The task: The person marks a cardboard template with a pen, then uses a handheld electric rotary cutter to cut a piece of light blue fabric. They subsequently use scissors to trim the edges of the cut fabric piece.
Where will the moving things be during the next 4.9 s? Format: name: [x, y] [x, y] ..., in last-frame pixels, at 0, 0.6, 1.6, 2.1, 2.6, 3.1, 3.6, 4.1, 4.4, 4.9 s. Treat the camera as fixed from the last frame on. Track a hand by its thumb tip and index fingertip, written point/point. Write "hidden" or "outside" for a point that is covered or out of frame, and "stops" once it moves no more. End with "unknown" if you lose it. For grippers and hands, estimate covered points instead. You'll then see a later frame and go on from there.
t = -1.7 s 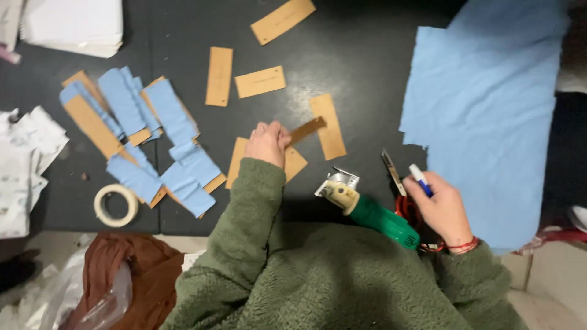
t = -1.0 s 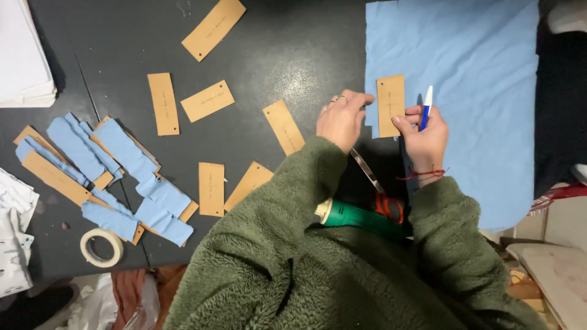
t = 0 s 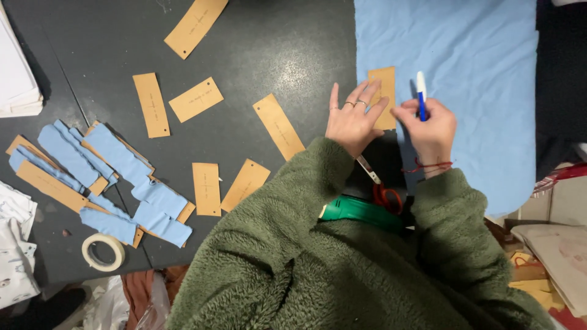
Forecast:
brown cardboard tag: [382, 97] [378, 103] [376, 97] [373, 89] [373, 109] [384, 104] [260, 99] [259, 126] stops
blue and white pen: [422, 102] [408, 113] [416, 69] [433, 57] [430, 120] [414, 136] stops
green electric rotary cutter: [354, 211] [354, 211] [354, 211] [354, 211] [354, 211] [352, 211] [422, 208] [415, 188] [417, 183] [416, 172]
left hand: [379, 135]/[385, 100] [382, 129]/[386, 91] [385, 115]/[384, 89] [393, 125]/[389, 103] [371, 117]/[357, 90] [371, 101]/[370, 59] [302, 109]/[297, 86] [363, 148]/[370, 131] [364, 152]/[370, 135] [364, 153]/[371, 138]
right hand: [405, 106]/[409, 108] [402, 106]/[405, 95] [394, 73]/[395, 68] [413, 60]/[414, 63] [415, 131]/[427, 137] [355, 221]/[349, 197] [405, 233]/[414, 199] [395, 198]/[413, 179] [394, 191]/[407, 175] [392, 180]/[401, 165]

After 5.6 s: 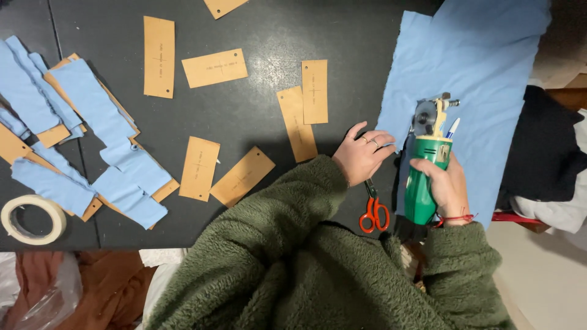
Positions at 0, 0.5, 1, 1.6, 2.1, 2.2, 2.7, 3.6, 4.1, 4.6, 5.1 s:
green electric rotary cutter: [429, 159] [436, 143] [470, 122] [463, 113] [440, 108] [440, 107] [439, 108] [436, 116] [448, 156] [441, 154] [485, 230]
small light blue fabric piece: hidden hidden [394, 134] [395, 137] [393, 137] [392, 135] [387, 128] [372, 114] [370, 114] [375, 124] [325, 143]
left hand: [381, 159]/[392, 149] [387, 149]/[393, 145] [375, 156]/[385, 154] [376, 155]/[385, 155] [376, 155]/[386, 156] [377, 155]/[386, 155] [368, 158]/[381, 152] [363, 126]/[370, 115] [359, 128]/[371, 114] [363, 142]/[379, 134] [295, 148]/[285, 137]
right hand: [416, 162]/[422, 150] [427, 147]/[431, 136] [473, 152]/[469, 113] [460, 143]/[454, 106] [443, 136]/[436, 101] [441, 135]/[434, 100] [440, 133]/[435, 92] [434, 136]/[429, 96] [439, 169]/[438, 135] [420, 149]/[425, 119] [446, 210]/[489, 202]

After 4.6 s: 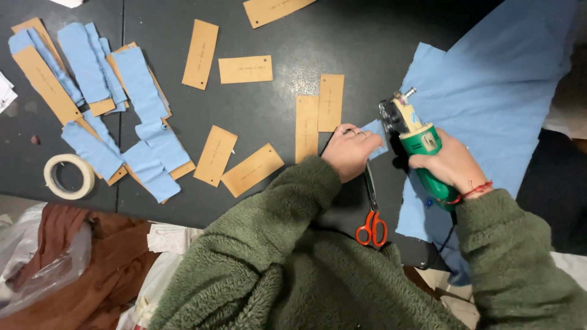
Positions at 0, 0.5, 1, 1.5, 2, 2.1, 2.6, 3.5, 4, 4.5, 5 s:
green electric rotary cutter: [420, 147] [459, 231] [407, 256] stops
orange-handled scissors: [372, 209] [372, 209] [372, 209] [356, 201] [337, 229] [324, 242] [328, 235] [332, 226] [334, 223] [339, 216] [344, 211]
small light blue fabric piece: [374, 137] [328, 147] [316, 144] [294, 164] [299, 178] [296, 174] [298, 173] [304, 178] [305, 182] [311, 183] [321, 186]
left hand: [363, 152]/[377, 146] [302, 149]/[294, 138] [316, 155]/[310, 146] [288, 153]/[288, 136] [294, 179]/[301, 152] [297, 185]/[296, 149] [303, 188]/[300, 149] [309, 195]/[306, 153] [312, 201]/[309, 153] [318, 203]/[317, 153] [326, 208]/[326, 165]
right hand: [413, 163]/[420, 139] [437, 227]/[477, 223] [395, 224]/[422, 218] [355, 226]/[366, 209] [333, 249]/[331, 232] [333, 270]/[319, 235] [318, 268]/[321, 220] [320, 255]/[323, 217] [321, 254]/[327, 215] [323, 241]/[331, 212] [328, 235]/[338, 214]

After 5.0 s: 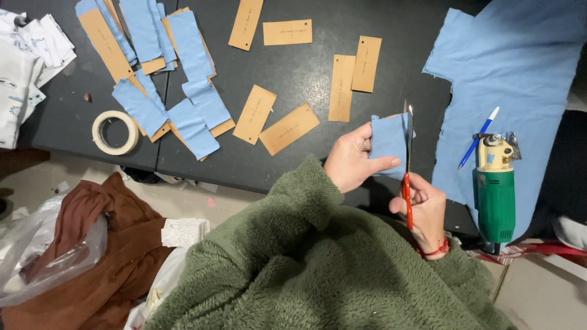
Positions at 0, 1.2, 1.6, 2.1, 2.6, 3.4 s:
orange-handled scissors: [407, 172] [404, 193] [402, 199] [402, 193] [402, 192] [400, 188]
small light blue fabric piece: [390, 143] [371, 150] [372, 152] [369, 150] [367, 152] [373, 163]
left hand: [395, 163]/[395, 123] [381, 137]/[383, 135] [381, 145]/[380, 143] [380, 144]/[376, 139] [378, 148]/[377, 143] [382, 155]/[380, 152]
right hand: [387, 200]/[395, 181] [408, 225]/[388, 191] [411, 232]/[384, 195] [388, 229]/[389, 188] [386, 225]/[392, 192] [384, 221]/[389, 188]

